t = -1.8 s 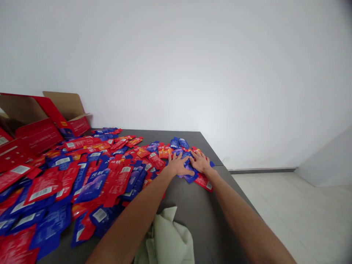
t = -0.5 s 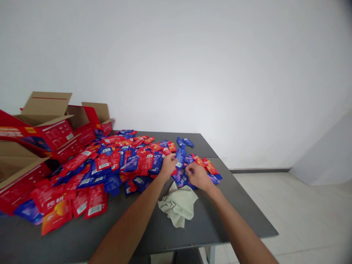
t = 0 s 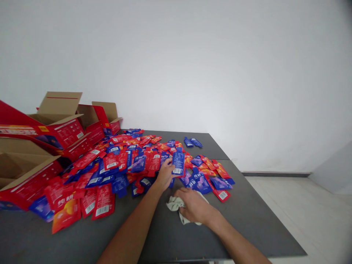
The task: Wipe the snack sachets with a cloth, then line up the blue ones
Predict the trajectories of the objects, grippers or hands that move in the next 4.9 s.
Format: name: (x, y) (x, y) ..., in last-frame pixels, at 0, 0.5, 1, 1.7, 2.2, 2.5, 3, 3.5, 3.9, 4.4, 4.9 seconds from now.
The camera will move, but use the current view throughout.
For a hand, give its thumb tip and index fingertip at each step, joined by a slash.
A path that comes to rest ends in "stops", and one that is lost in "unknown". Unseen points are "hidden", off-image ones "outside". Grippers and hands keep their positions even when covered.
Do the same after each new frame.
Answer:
pale green cloth: (179, 206) (183, 168) (176, 174) (188, 186) (183, 184) (183, 176) (185, 175) (183, 175) (184, 180) (182, 180) (187, 174)
blue snack sachet: (178, 163) (179, 165) (176, 158) (181, 165) (176, 163) (174, 161) (178, 171) (179, 176) (178, 162) (175, 170) (182, 168)
left hand: (177, 167)/(176, 161) (181, 170)/(179, 158) (178, 172)/(174, 157) (182, 176)/(183, 160) (181, 176)/(177, 161) (177, 171)/(176, 160) (179, 181)/(182, 161) (178, 182)/(181, 161) (177, 173)/(176, 158) (177, 164)/(180, 164) (182, 168)/(184, 165)
right hand: (183, 210)/(176, 200) (187, 170)/(182, 161) (179, 181)/(177, 162) (188, 165)/(192, 158) (179, 178)/(184, 157) (182, 170)/(188, 156) (186, 169)/(187, 159) (185, 175)/(178, 167) (185, 172)/(183, 164) (181, 173)/(181, 166) (187, 168)/(186, 162)

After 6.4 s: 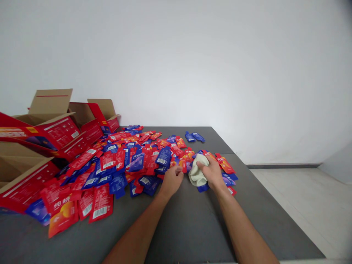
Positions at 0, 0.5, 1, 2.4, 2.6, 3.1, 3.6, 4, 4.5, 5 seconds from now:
pale green cloth: (198, 170) (195, 166) (192, 169) (191, 174) (188, 178) (188, 171) (186, 179) (186, 181) (189, 181) (189, 175)
blue snack sachet: hidden hidden (178, 160) (178, 163) (178, 162) (179, 171) (180, 160) (167, 154) (172, 162) hidden
blue snack sachet: (203, 187) (194, 181) (179, 176) (172, 193) (172, 193) (172, 193) (172, 193) (172, 193) (168, 208) (171, 180)
left hand: (183, 173)/(184, 170) (192, 175)/(192, 170) (177, 162)/(177, 161) (176, 174)/(178, 168) (178, 169)/(178, 162) (180, 162)/(184, 159) (179, 166)/(181, 156) (173, 162)/(170, 157) (184, 201)/(182, 184) (176, 166)/(176, 169)
right hand: (199, 162)/(199, 159) (198, 158)/(199, 153) (193, 162)/(194, 155) (191, 165)/(191, 156) (185, 170)/(184, 160) (188, 167)/(185, 158) (184, 172)/(179, 164) (185, 174)/(179, 166) (189, 172)/(184, 165) (189, 168)/(187, 158)

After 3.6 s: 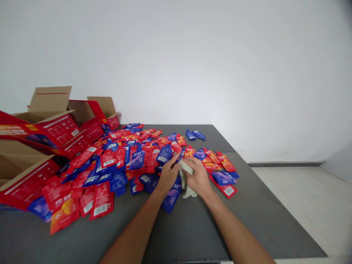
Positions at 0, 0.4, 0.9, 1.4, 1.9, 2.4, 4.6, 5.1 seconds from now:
pale green cloth: (186, 177) (186, 179) (189, 179) (190, 173) (182, 177) (178, 184) (203, 179) (202, 177)
blue snack sachet: (180, 158) (167, 152) (173, 160) hidden hidden hidden hidden hidden
blue snack sachet: (171, 199) (171, 199) (169, 206) (174, 177) (175, 177) (177, 162) hidden hidden
left hand: (179, 164)/(181, 154) (173, 160)/(171, 155) (185, 199)/(182, 182) (176, 164)/(176, 167) (178, 159)/(181, 161) (174, 159)/(177, 159) (194, 153)/(191, 153) (190, 152)/(190, 148)
right hand: (185, 170)/(179, 162) (185, 172)/(179, 164) (189, 171)/(184, 163) (189, 166)/(187, 156) (183, 171)/(177, 162) (177, 178)/(168, 173) (204, 169)/(199, 165) (203, 167)/(198, 161)

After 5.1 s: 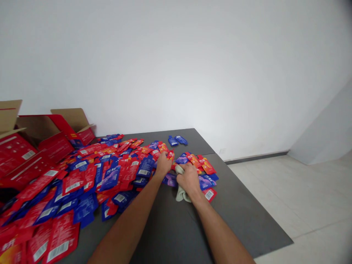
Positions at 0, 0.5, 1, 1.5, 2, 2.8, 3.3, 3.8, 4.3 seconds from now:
pale green cloth: (181, 186) (169, 180) (161, 190) (158, 193) (168, 183) (182, 182) (181, 181) (171, 180) (163, 189)
red snack sachet: (171, 156) (162, 178) (155, 165) (158, 170) (161, 175) hidden hidden hidden hidden
blue snack sachet: hidden hidden hidden hidden hidden (182, 159) (174, 158) (167, 161) (159, 164)
left hand: (169, 160)/(170, 156) (165, 175)/(169, 168) (154, 171)/(155, 165) unknown
right hand: (182, 174)/(176, 169) (169, 175)/(164, 168) (161, 185)/(153, 179) (158, 184)/(154, 173) (169, 176)/(163, 168) (185, 171)/(181, 164) (183, 170)/(180, 163) (173, 173)/(168, 165) (163, 181)/(155, 174)

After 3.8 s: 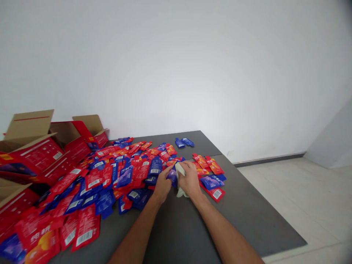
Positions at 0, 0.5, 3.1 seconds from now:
pale green cloth: (180, 178) (173, 186) (189, 171)
blue snack sachet: (176, 161) (168, 163) hidden
right hand: (182, 172)/(177, 164) (173, 178)/(166, 172) (189, 165)/(189, 157)

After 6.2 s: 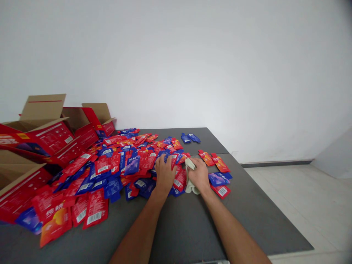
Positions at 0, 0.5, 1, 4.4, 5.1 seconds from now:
pale green cloth: (190, 176) (194, 174) (181, 178) (178, 168) (186, 171)
red snack sachet: (179, 181) (183, 174) (175, 169) hidden hidden
blue snack sachet: (218, 179) (218, 179) (218, 179) (173, 165) (178, 167)
left hand: (175, 165)/(172, 156) (187, 182)/(186, 175) (178, 171)/(178, 156) (181, 170)/(178, 156) (179, 165)/(181, 158)
right hand: (190, 167)/(186, 159) (194, 166)/(190, 159) (180, 173)/(173, 167) (182, 172)/(172, 162) (187, 167)/(182, 158)

